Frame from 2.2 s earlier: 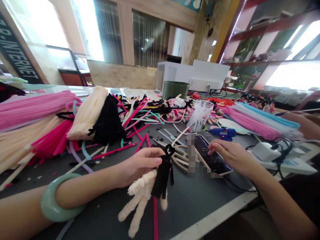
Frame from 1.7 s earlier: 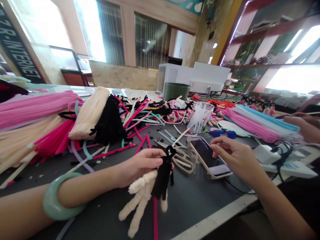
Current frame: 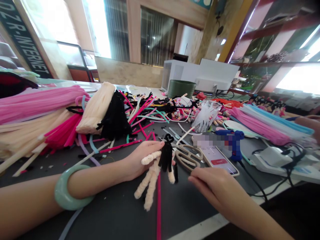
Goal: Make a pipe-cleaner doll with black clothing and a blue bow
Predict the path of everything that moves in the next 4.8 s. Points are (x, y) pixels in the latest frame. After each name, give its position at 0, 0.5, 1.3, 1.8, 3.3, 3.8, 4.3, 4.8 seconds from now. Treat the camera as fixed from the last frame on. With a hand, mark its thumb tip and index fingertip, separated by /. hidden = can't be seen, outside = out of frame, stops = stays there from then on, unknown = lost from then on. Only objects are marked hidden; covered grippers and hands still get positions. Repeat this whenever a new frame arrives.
cream pipe-cleaner doll with black hair: (158, 165) (157, 169) (158, 191) (156, 191) (158, 194) stops
left hand: (169, 142)/(172, 152) (171, 145)/(170, 149) (175, 166)/(170, 165) (173, 167)/(168, 166) (173, 171)/(167, 165) stops
right hand: (193, 178)/(198, 191) (196, 170)/(193, 170) (190, 183)/(179, 171) (188, 183)/(179, 174) (195, 189)/(185, 180) (189, 189)/(180, 171) (191, 189)/(181, 173) (189, 188)/(182, 174)

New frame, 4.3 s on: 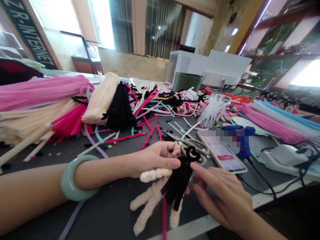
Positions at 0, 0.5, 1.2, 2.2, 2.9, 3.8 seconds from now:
cream pipe-cleaner doll with black hair: (165, 186) (165, 186) (164, 187) (164, 188) (164, 179) (162, 188)
right hand: (199, 183)/(191, 166) (197, 181)/(191, 166) (194, 182)/(187, 168) (194, 180)/(187, 165) (198, 179)/(192, 163) (198, 184)/(197, 163)

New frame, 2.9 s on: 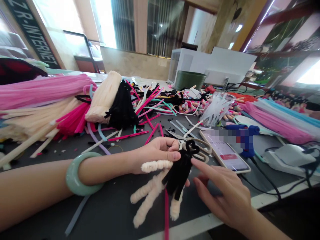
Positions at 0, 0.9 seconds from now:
cream pipe-cleaner doll with black hair: (166, 177) (165, 186)
left hand: (186, 157)/(170, 154) (186, 164)/(171, 158)

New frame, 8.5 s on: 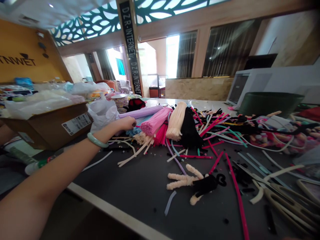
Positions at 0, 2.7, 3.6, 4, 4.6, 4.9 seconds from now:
light blue pipe cleaner: hidden (251, 183) outside outside (271, 155) (242, 146)
left hand: (138, 128)/(139, 126) (198, 200)/(203, 205) (242, 172)/(236, 174) (238, 172)/(235, 174) (242, 184)/(237, 188) (239, 181)/(232, 184)

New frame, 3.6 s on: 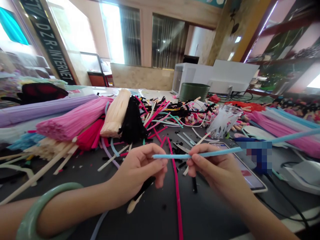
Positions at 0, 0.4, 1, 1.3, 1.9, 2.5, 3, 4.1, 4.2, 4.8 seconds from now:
light blue pipe cleaner: (233, 151) (228, 172) (191, 134) (172, 130) (169, 127) (169, 112) (183, 102) (182, 117) (176, 122) (177, 125)
beige-handled scissors: (186, 151) (186, 151) (186, 151) (200, 165) (197, 165) (206, 161) (205, 161) (204, 163) (204, 163) (206, 158)
left hand: (169, 160)/(165, 163) (168, 159)/(167, 161) (172, 170)/(169, 174) (170, 167)/(165, 172) (165, 161)/(164, 172) (157, 149)/(154, 163) (155, 149)/(150, 164) (158, 151)/(153, 165) (158, 151)/(153, 166) (159, 154)/(154, 167)
right hand: (191, 155)/(190, 154) (182, 169)/(184, 167) (187, 158)/(192, 164) (198, 160)/(207, 162) (202, 168)/(204, 170) (195, 176)/(199, 151) (193, 173)/(195, 157) (193, 177)/(195, 161) (193, 176)/(194, 161) (192, 163)/(198, 162)

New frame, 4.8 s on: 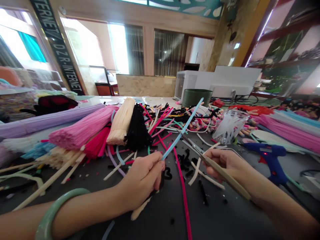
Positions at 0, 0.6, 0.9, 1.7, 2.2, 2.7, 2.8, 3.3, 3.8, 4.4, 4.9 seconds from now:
light blue pipe cleaner: (182, 132) (168, 146) (190, 175) (190, 185) (185, 197) (182, 204) (182, 207) (181, 222) (185, 209) (186, 191) (185, 191)
beige-handled scissors: (215, 166) (205, 161) (197, 171) stops
left hand: (165, 162)/(161, 176) (164, 160)/(160, 174) (174, 185)/(171, 196) (172, 175)/(168, 174) (175, 182)/(181, 193) (178, 183)/(176, 203) (180, 184)/(177, 205) (186, 200)/(180, 222) (186, 200)/(182, 217) (182, 199)/(181, 200) (178, 196)/(183, 178)
right hand: (200, 171)/(206, 170) (200, 163)/(206, 164) (198, 171)/(195, 163) (193, 197)/(190, 188) (190, 208)/(189, 203) (192, 198)/(193, 188) (190, 199)/(189, 189) (185, 222)/(176, 189) (187, 215)/(196, 203) (194, 214)/(203, 192) (191, 210)/(202, 192)

